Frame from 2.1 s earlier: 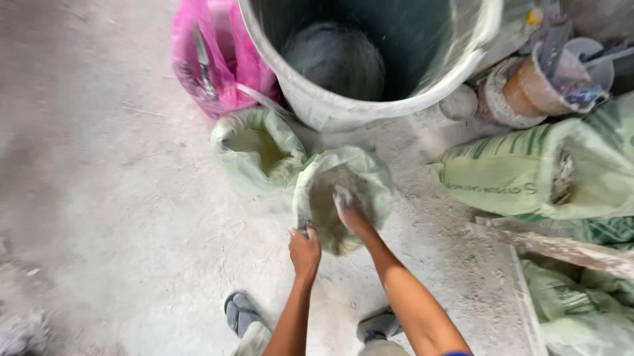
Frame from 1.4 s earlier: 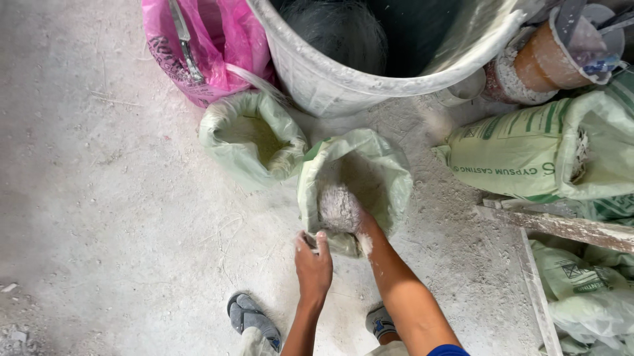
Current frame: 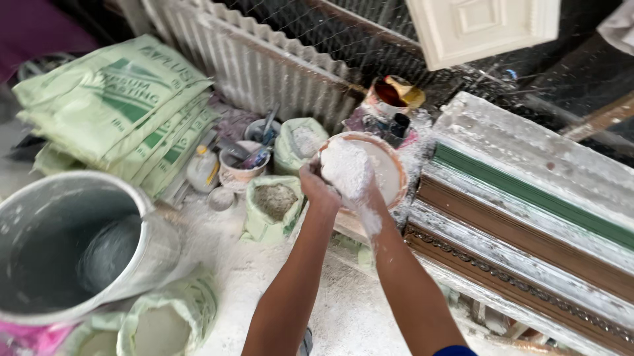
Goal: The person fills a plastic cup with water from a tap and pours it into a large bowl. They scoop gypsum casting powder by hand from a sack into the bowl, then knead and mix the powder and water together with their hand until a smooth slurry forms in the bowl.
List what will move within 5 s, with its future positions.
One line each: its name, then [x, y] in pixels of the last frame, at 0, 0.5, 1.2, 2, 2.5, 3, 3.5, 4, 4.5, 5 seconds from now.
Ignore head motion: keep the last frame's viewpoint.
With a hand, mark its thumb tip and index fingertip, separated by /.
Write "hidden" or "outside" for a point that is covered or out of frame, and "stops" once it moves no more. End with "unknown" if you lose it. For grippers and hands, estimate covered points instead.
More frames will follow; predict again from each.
orange plastic mixing bowl: [369, 173] [369, 173] [369, 173] [369, 173] [369, 173] [369, 173] [369, 173] [353, 176] stops
handful of white gypsum powder: [346, 167] [362, 171] stops
left hand: [305, 160]/[320, 151] [337, 145]/[343, 149] [351, 143]/[347, 148] [358, 153]/[336, 137] [314, 176]/[312, 167] [295, 207]/[295, 201] [313, 196]/[299, 196] [319, 182]/[302, 180] [318, 186]/[306, 180] [319, 184]/[308, 178]
right hand: [334, 150]/[325, 157] [369, 151]/[371, 161] [369, 162]/[370, 162] [362, 123]/[343, 129] [351, 169]/[343, 157] [370, 147]/[367, 147] [381, 154]/[375, 153] [385, 149]/[381, 150] [388, 155]/[386, 164] [386, 157]/[385, 171]

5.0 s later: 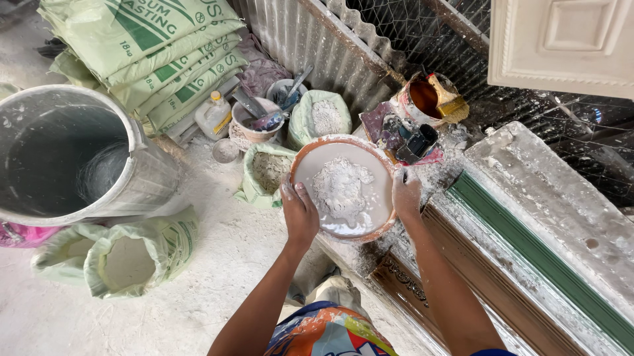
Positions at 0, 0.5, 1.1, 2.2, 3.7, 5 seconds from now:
left hand: [301, 184]/[293, 171] [300, 170]/[295, 159] [298, 173]/[295, 162] [295, 171]/[294, 161] [298, 182]/[287, 169] [299, 182]/[288, 167]
right hand: [400, 169]/[395, 184] [404, 183]/[400, 191] [405, 189]/[397, 203] [402, 188]/[394, 199] [385, 171]/[384, 165] [364, 173]/[364, 169]

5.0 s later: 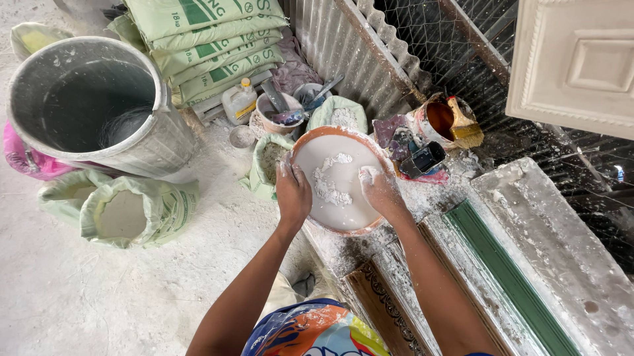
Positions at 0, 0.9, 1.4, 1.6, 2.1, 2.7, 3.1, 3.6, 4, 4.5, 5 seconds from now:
left hand: [296, 166]/[290, 151] [296, 167]/[291, 152] [297, 167]/[292, 153] [297, 168]/[292, 152] [297, 168]/[292, 153] [296, 166]/[291, 153] [296, 168]/[291, 154] [300, 173]/[294, 158] [305, 175]/[299, 163] stops
right hand: [364, 176]/[365, 174] [338, 151]/[336, 149] [339, 161]/[335, 162] [342, 167]/[337, 166] [345, 205]/[343, 202] [330, 188]/[335, 190] [337, 190]/[336, 191] [355, 203]/[351, 202] [351, 206]/[352, 207] [321, 200]/[321, 202] [334, 190]/[338, 199]

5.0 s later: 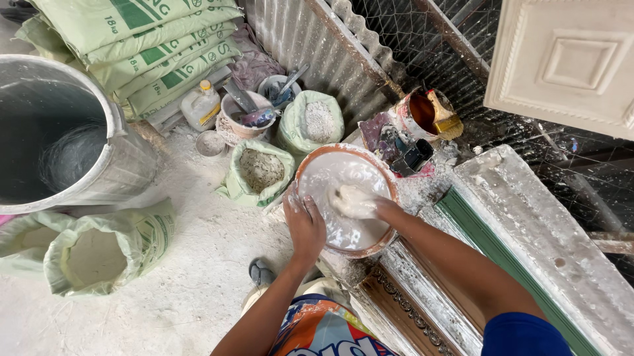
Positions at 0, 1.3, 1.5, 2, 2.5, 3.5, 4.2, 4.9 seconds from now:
right hand: [333, 200]/[336, 207] [327, 204]/[323, 197] [321, 205]/[317, 196] [331, 209]/[319, 193] [320, 210]/[309, 194] [313, 196]/[309, 187] [310, 198]/[310, 192] [318, 215]/[316, 207]

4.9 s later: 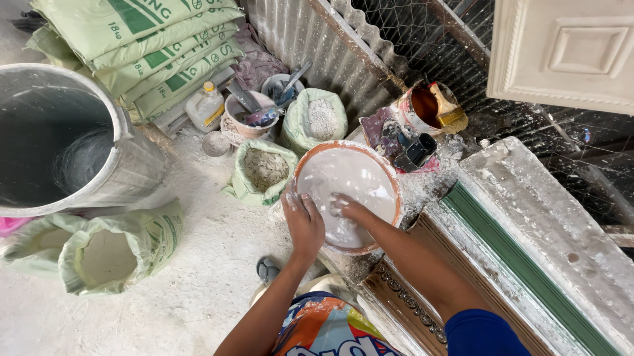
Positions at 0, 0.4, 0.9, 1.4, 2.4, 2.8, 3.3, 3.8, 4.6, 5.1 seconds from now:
right hand: [322, 212]/[320, 204] [315, 205]/[310, 198] [322, 210]/[316, 204] [341, 213]/[336, 211] [349, 207]/[349, 206] [354, 202]/[358, 200] [352, 202]/[356, 199] [347, 205]/[349, 205] [308, 206]/[313, 200] [327, 203]/[325, 197]

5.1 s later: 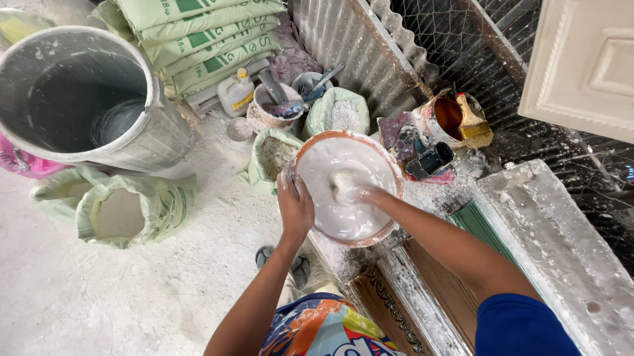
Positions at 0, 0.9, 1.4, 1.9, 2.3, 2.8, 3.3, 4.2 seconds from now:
right hand: [333, 200]/[333, 194] [335, 192]/[331, 189] [333, 186]/[327, 182] [331, 197]/[322, 189] [323, 201]/[318, 193] [341, 202]/[334, 195] [327, 199]/[325, 193] [332, 203]/[331, 199]

